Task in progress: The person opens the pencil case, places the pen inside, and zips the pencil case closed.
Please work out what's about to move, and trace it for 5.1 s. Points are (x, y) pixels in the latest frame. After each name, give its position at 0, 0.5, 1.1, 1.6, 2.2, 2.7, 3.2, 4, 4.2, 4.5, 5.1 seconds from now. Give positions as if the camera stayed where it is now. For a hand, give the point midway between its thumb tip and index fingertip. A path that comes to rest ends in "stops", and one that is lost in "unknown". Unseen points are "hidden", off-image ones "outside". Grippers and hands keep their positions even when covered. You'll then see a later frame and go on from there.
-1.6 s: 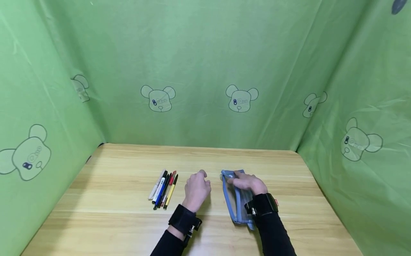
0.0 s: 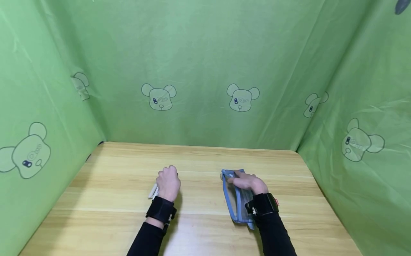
yellow pen with black tip: hidden (177, 177) (176, 177) hidden hidden (182, 189) (194, 192) (212, 195) (215, 196) (218, 196) (226, 196)
left hand: (175, 177) (177, 175) (175, 178) (175, 178) (177, 182) (184, 181) (197, 182) (213, 184) (216, 185) (219, 185) (226, 186)

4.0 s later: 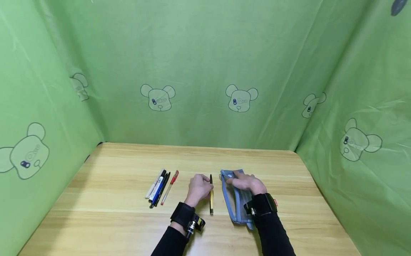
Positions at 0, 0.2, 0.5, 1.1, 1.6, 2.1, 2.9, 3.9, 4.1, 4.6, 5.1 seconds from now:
yellow pen with black tip: (211, 195) (215, 196) (217, 196) (225, 197) (232, 199) (236, 201) hidden hidden hidden hidden hidden
left hand: (212, 184) (215, 185) (219, 185) (226, 187) (230, 187) (233, 186) stops

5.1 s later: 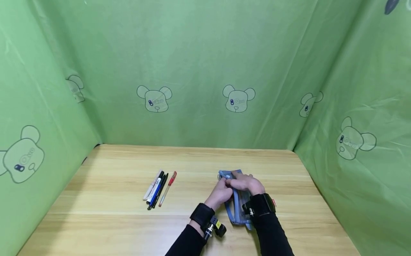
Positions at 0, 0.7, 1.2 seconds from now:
left hand: (233, 187) (230, 187) (224, 181)

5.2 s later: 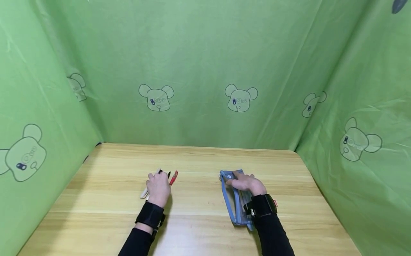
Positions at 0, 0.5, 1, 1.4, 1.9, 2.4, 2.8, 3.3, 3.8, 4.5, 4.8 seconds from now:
black pen: (168, 176) (170, 176) hidden hidden hidden (170, 176) (170, 176) (182, 187) (197, 188) (210, 193) (217, 195)
left hand: (166, 182) (168, 182) (169, 183) (171, 185) (171, 185) (170, 184) (172, 185) (186, 180) (200, 181) (213, 185) (218, 186)

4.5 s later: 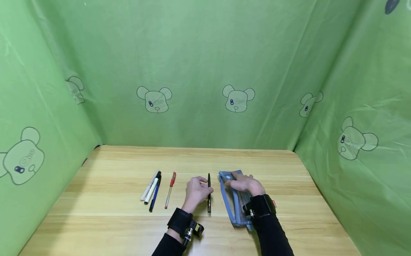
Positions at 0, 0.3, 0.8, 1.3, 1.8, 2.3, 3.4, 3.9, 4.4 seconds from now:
black pen: (209, 194) (215, 196) (222, 197) (226, 197) (231, 199) (234, 202) hidden hidden hidden
left hand: (212, 186) (217, 187) (223, 189) (226, 190) (228, 190) (232, 190) (236, 189) stops

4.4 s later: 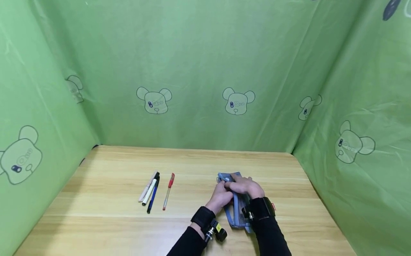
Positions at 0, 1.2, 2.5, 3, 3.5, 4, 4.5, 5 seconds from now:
left hand: (235, 189) (221, 187) (196, 183) (182, 180) (175, 179) (173, 181) stops

